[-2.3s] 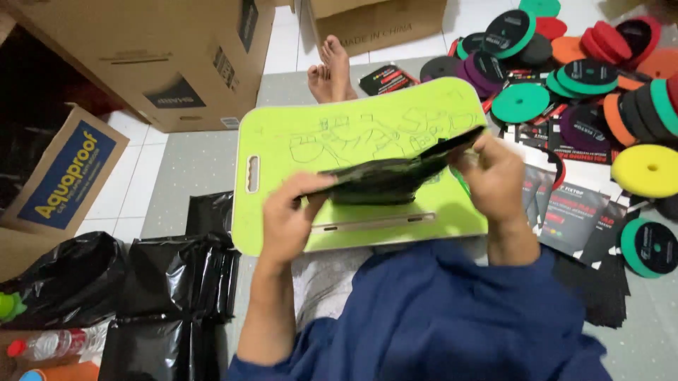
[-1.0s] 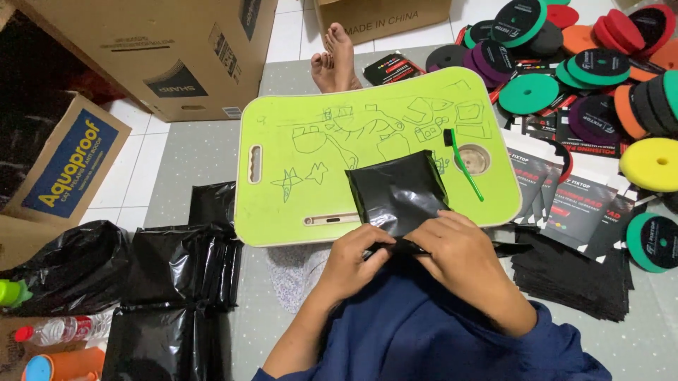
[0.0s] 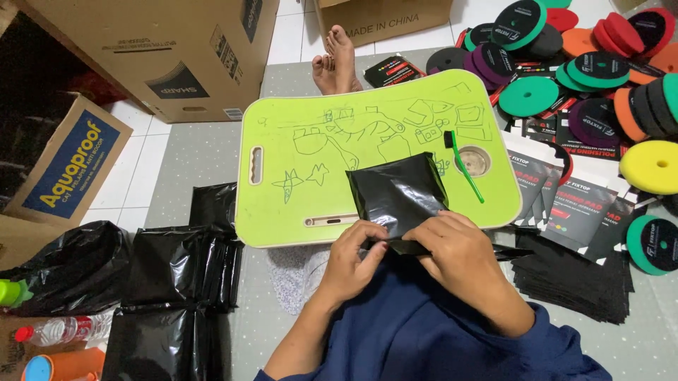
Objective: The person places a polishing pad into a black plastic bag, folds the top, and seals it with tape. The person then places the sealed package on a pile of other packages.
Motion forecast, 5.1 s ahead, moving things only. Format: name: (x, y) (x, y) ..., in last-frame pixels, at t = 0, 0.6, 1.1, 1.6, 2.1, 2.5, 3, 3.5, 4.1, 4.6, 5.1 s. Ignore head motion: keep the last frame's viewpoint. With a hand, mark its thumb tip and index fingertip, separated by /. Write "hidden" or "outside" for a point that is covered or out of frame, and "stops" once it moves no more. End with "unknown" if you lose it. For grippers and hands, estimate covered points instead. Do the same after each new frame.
left hand: (385, 240)/(386, 240) (388, 243)/(390, 241) (387, 242)/(391, 243) (395, 248)/(394, 245) (398, 248)/(393, 246) (399, 249)/(392, 249) (402, 254)/(393, 251) (397, 250)/(392, 249) (399, 250)/(392, 246) (398, 249)/(392, 246) (392, 246)/(387, 245)
right hand: (417, 246)/(408, 239) (420, 250)/(403, 234) (416, 249)/(403, 237) (416, 253)/(401, 237) (419, 254)/(400, 235) (418, 256)/(400, 236) (416, 259)/(398, 238) (414, 250)/(396, 230) (414, 247)/(400, 229) (419, 245)/(410, 232) (422, 241)/(412, 229)

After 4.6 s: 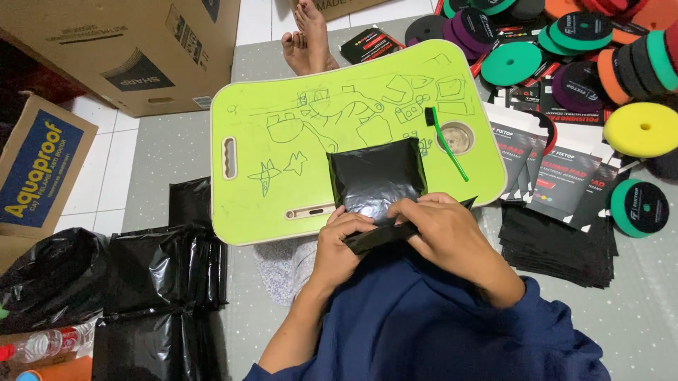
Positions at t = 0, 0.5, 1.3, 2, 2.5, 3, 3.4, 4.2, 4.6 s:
left hand: (383, 236)/(377, 233) (377, 234)/(372, 232) (358, 254)/(358, 232) (353, 250)/(364, 238) (364, 252)/(369, 235) (360, 247)/(371, 239) (357, 246)/(367, 235) (369, 239)/(376, 231) (369, 238)/(376, 228)
right hand: (404, 230)/(395, 217) (408, 226)/(396, 214) (389, 232)/(384, 233) (393, 240)/(377, 227) (407, 231)/(389, 209) (406, 236)/(375, 217) (398, 232)/(380, 212) (396, 232)/(383, 211) (399, 230)/(390, 206)

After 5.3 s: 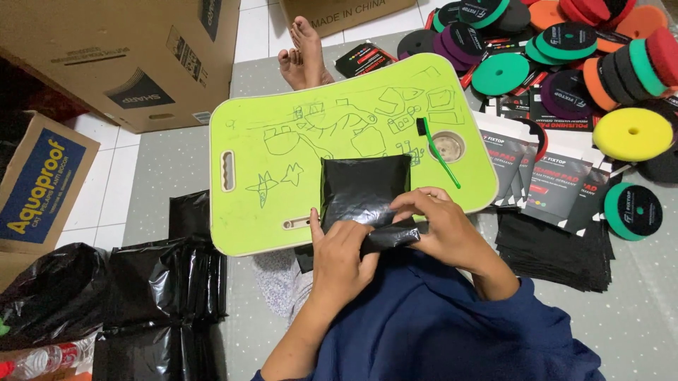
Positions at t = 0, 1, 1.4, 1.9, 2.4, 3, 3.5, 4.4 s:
black plastic bag package: (364, 202) (363, 203) (363, 203) (370, 196) (350, 96) (365, 180) stops
left hand: (372, 242)/(372, 233) (370, 236)/(377, 232) (378, 237)/(384, 233) (331, 277)/(303, 216) (275, 111)/(281, 93) (347, 224)/(351, 229) (364, 239)/(363, 231) (364, 240)/(364, 231)
right hand: (400, 236)/(392, 210) (402, 225)/(398, 206) (398, 230)/(395, 217) (429, 197)/(431, 186) (425, 24)/(414, 14) (423, 183)/(423, 153) (368, 229)/(365, 220) (375, 227)/(374, 223)

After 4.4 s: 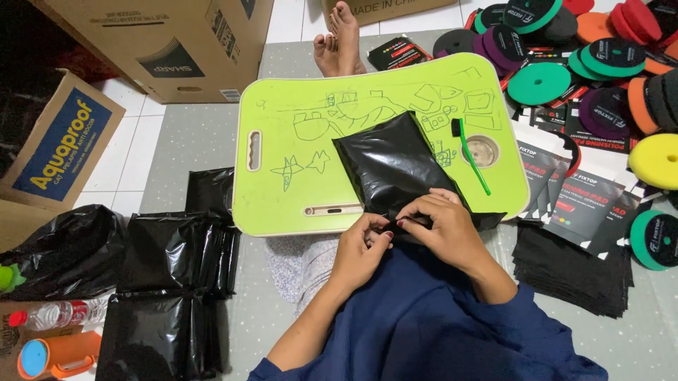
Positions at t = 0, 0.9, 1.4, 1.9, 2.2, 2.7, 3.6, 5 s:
black plastic bag package: (394, 173) (394, 174) (394, 174) (393, 175) (394, 174) (383, 177) stops
left hand: (387, 235)/(388, 226) (377, 226)/(382, 223) (382, 228)/(385, 226) (383, 227)/(383, 224) (373, 225)/(376, 229) (360, 233)/(354, 217) (351, 226)/(352, 225) (358, 248)/(355, 192)
right hand: (401, 223)/(401, 220) (398, 223)/(399, 216) (393, 221)/(395, 219) (392, 230)/(388, 207) (393, 229)/(385, 205) (419, 230)/(413, 209) (427, 227)/(424, 206) (440, 164)/(438, 166)

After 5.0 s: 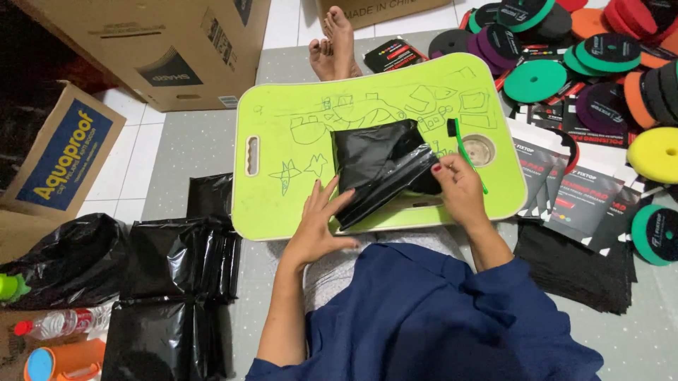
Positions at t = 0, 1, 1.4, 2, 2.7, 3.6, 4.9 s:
black plastic bag package: (381, 173) (385, 194) (400, 193) (407, 204) (405, 105) (384, 182) (400, 194)
left hand: (358, 248)/(354, 192) (320, 169)/(294, 147) (328, 184)/(301, 150) (366, 222)/(326, 162) (343, 126)/(341, 102) (338, 206)/(334, 201) (346, 226)/(335, 195)
right hand: (438, 162)/(437, 164) (423, 203)/(461, 119) (438, 194)/(455, 132) (527, 151)/(506, 117) (441, 102)/(503, 40) (460, 179)/(439, 144) (441, 193)/(449, 179)

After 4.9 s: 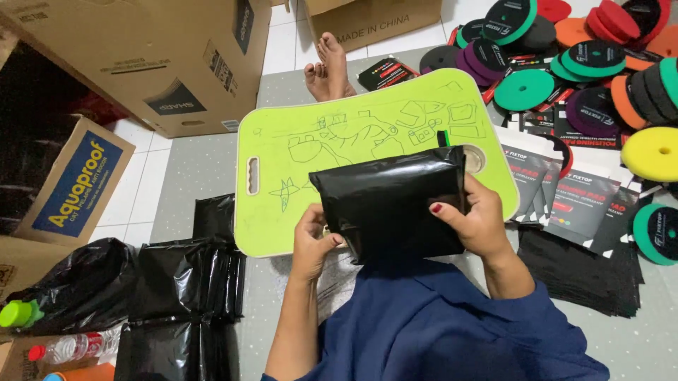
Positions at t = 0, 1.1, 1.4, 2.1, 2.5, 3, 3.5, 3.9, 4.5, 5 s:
black plastic bag package: (394, 205) (400, 238) (404, 241) (382, 206) (374, 222) (310, 220) (181, 221) (190, 203) (189, 220) (175, 177)
left hand: (344, 238)/(333, 210) (360, 237)/(348, 209) (364, 240)/(355, 210) (358, 218)/(340, 202) (309, 204)/(324, 210) (251, 229)/(256, 215) (154, 286)/(126, 284) (209, 215)/(192, 211) (230, 240)/(217, 242) (210, 241)/(215, 238)
right hand: (433, 201)/(440, 188) (451, 191)/(448, 182) (472, 181)/(462, 181) (416, 222)/(431, 158) (413, 219)/(413, 170) (359, 212)/(351, 180) (195, 189)/(185, 187) (203, 169)/(201, 168) (223, 209)/(216, 214) (186, 216)/(171, 197)

